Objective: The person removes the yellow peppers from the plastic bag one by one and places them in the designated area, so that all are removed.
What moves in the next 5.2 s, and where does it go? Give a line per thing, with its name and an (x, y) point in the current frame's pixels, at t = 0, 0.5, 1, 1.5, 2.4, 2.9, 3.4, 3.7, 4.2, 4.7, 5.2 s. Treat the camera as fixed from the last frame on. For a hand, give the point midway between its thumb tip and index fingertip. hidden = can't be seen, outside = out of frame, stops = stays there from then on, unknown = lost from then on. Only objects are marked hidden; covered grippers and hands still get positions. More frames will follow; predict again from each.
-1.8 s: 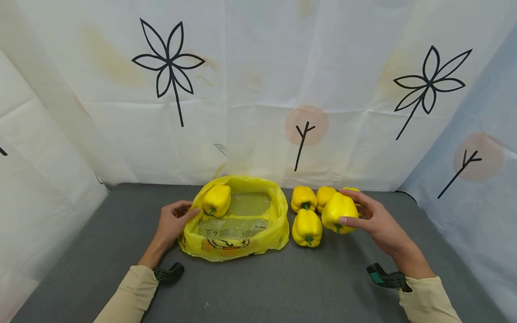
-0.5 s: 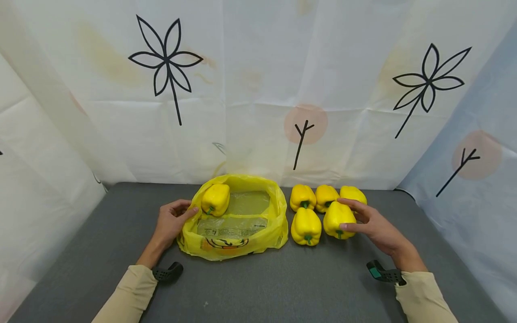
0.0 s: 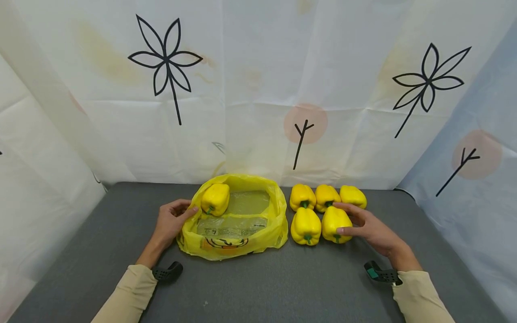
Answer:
right hand: (336, 217) (334, 218) (334, 218) (334, 218) (336, 217) (340, 213) (342, 204) (340, 198) (331, 191) (318, 184) (304, 181)

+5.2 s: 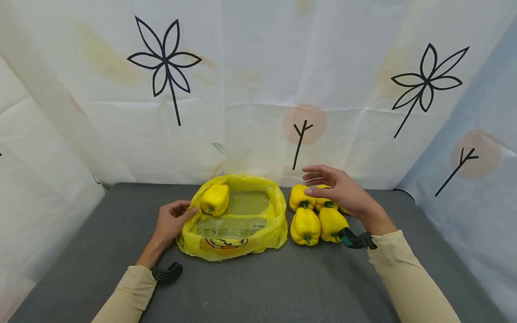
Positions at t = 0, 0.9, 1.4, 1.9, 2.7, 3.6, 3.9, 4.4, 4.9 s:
right hand: (303, 181) (280, 180) (268, 180) (255, 179) (233, 183) (219, 185) (216, 188) (209, 190) (209, 192)

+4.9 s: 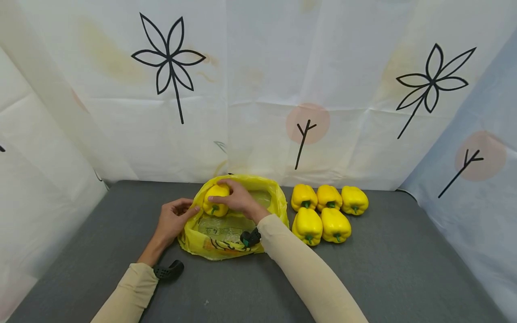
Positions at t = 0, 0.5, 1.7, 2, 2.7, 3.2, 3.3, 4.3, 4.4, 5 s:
yellow bell pepper: (217, 200) (216, 202) (220, 198) (220, 196) (223, 194) (227, 195) (228, 195) (248, 199) (251, 199) (264, 204)
right hand: (211, 191) (211, 194) (213, 190) (214, 187) (217, 185) (222, 187) (223, 188) (244, 191) (247, 192) (261, 196)

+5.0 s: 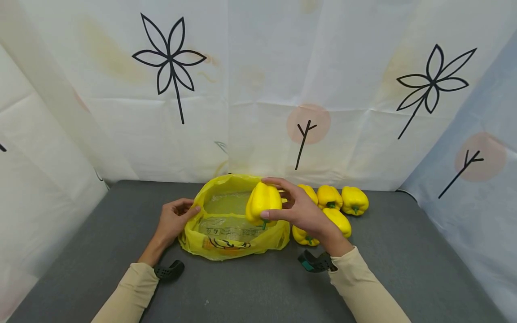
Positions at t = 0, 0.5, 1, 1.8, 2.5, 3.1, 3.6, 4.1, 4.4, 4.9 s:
yellow bell pepper: (264, 204) (282, 205) (298, 204) (323, 202) (342, 203) (355, 205) (360, 208) (370, 211) (371, 219) (369, 225)
right hand: (261, 197) (280, 198) (297, 198) (322, 194) (343, 193) (357, 195) (363, 198) (373, 202) (373, 208) (370, 215)

